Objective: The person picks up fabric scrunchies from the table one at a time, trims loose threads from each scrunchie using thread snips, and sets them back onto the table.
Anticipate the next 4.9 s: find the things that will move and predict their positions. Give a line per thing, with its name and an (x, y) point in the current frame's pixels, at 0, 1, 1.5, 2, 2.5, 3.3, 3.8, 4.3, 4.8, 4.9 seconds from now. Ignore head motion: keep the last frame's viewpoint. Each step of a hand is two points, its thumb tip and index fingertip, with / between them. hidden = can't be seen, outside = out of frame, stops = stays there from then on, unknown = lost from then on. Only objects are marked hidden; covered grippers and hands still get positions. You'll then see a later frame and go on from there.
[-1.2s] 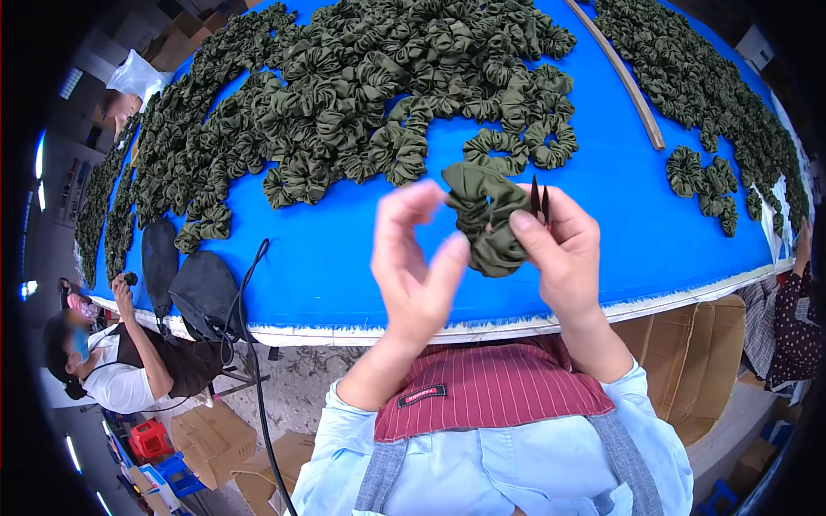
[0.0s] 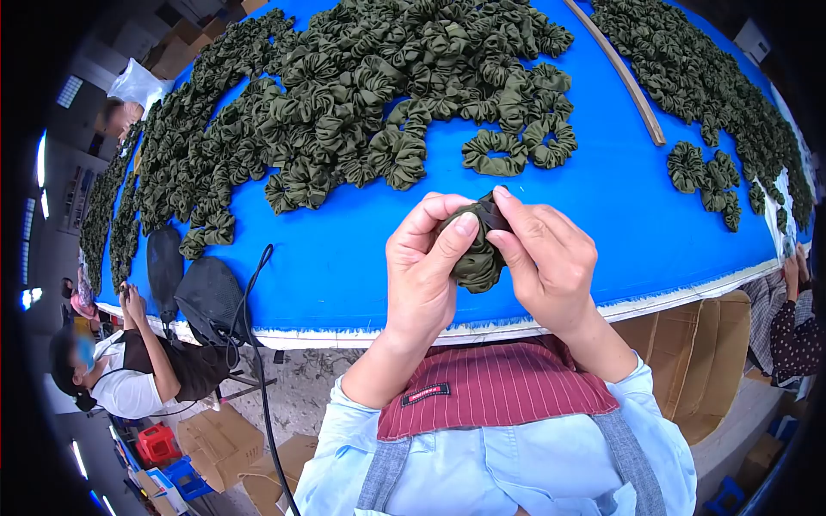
olive green fabric scrunchie: (475, 245) (464, 224) (447, 284) (543, 239) hidden hidden hidden hidden hidden hidden
olive green fabric scrunchie: (396, 155) (396, 155) (396, 155) (396, 155) (396, 155) (396, 155) (396, 155) (396, 155) (397, 161) (403, 170)
left hand: (467, 222)/(471, 210) (439, 235)/(456, 219) (408, 265)/(425, 257) (492, 249)/(499, 224) unknown
right hand: (499, 233)/(498, 196) (492, 224)/(495, 216) (478, 291)/(478, 274) (572, 233)/(569, 224) unknown

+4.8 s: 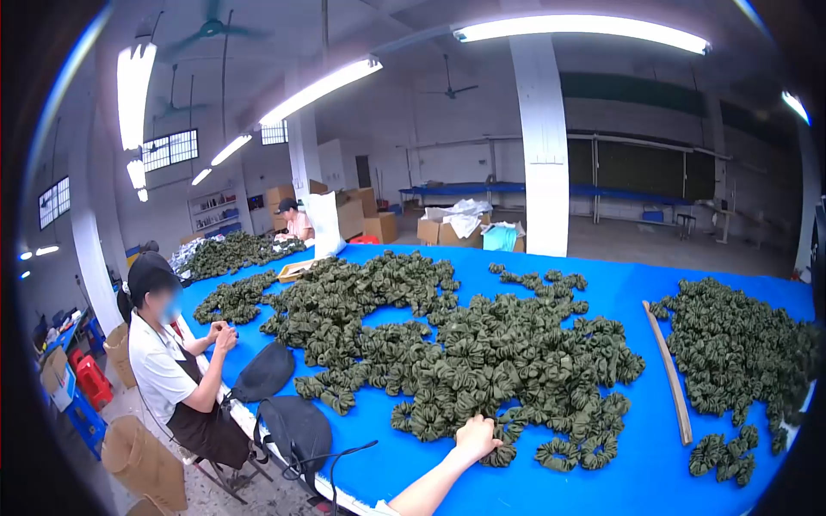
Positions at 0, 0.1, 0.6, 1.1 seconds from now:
olive green fabric scrunchie: (496, 440) (498, 447) (493, 419) (518, 414)
left hand: (498, 444)/(487, 436) (499, 444)/(489, 435) (498, 421)/(499, 425) (516, 418)/(520, 391)

